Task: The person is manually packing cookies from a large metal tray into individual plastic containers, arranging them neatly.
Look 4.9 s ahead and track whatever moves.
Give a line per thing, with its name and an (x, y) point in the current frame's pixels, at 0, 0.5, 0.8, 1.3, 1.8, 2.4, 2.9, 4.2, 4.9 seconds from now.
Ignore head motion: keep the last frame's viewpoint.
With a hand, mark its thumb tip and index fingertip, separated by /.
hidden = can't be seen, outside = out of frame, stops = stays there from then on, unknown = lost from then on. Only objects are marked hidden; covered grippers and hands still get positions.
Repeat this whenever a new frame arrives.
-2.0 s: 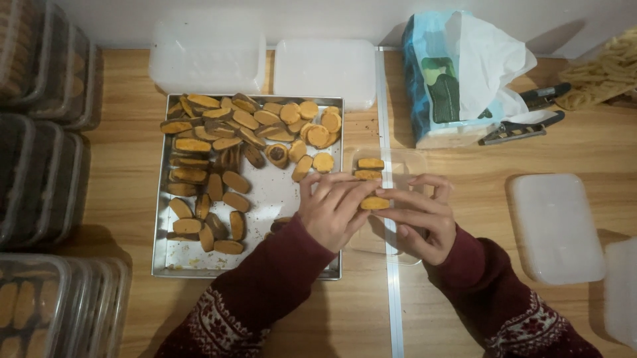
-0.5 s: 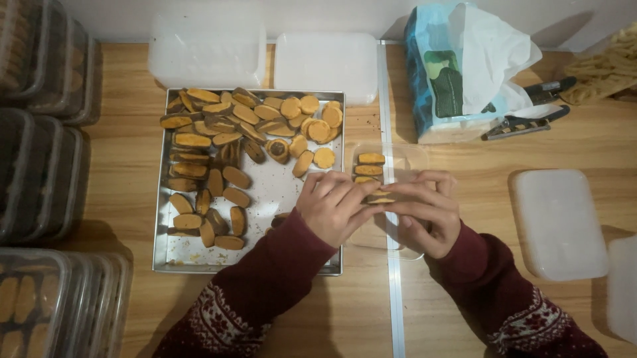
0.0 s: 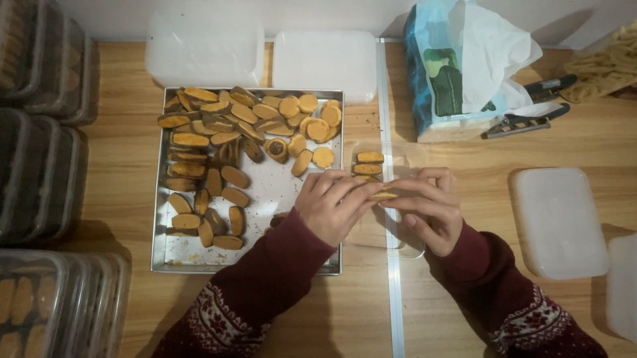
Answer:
oblong golden cookie with dark edges: (382, 196) (378, 193) (379, 192) (385, 205) (372, 216) (368, 216) (364, 214) stops
left hand: (375, 201)/(379, 185) (376, 202)/(377, 175) (365, 197)/(371, 173) (365, 198)/(384, 181) (356, 191)/(377, 174) (351, 200)/(366, 174) (361, 219)/(371, 189) (362, 215)/(369, 178) (298, 151)/(306, 140)
right hand: (408, 220)/(383, 207) (407, 221)/(384, 207) (400, 220)/(394, 200) (389, 213)/(397, 187) (378, 222)/(382, 211) (389, 214)/(387, 226) (389, 216)/(383, 224) (392, 213)/(379, 214) (422, 172)/(431, 154)

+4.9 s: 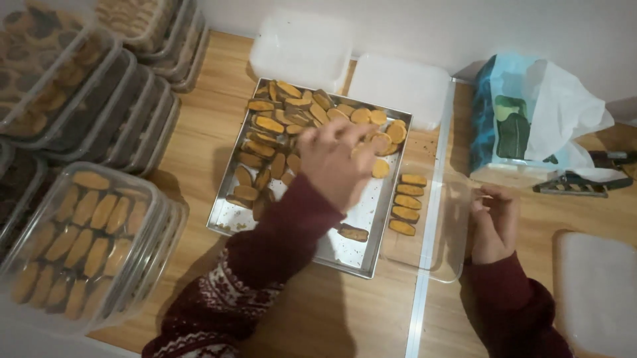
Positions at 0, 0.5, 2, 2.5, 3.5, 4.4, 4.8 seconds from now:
oblong golden cookie with dark edges: hidden hidden (360, 127) (378, 140) (433, 227) stops
left hand: (370, 153)/(381, 145) (332, 129)/(329, 125) (347, 132)/(348, 131) (364, 139)/(369, 146) (432, 232)/(433, 219) (431, 229)/(426, 214) (430, 233)/(422, 216)
right hand: (474, 202)/(487, 187) (468, 210)/(484, 188) (470, 204)/(488, 188) (484, 204)/(492, 188) (433, 239)/(439, 220) stops

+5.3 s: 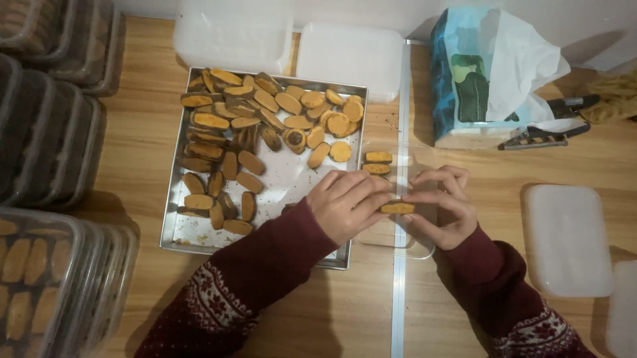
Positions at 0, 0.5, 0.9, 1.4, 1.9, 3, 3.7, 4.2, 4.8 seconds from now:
right hand: (403, 217)/(405, 198) (402, 218)/(404, 200) (403, 218)/(404, 201) (406, 216)/(405, 200) (405, 215)/(404, 195) (401, 219)/(404, 205) (401, 219)/(403, 205) (402, 219)/(402, 206) (404, 231)/(403, 218)

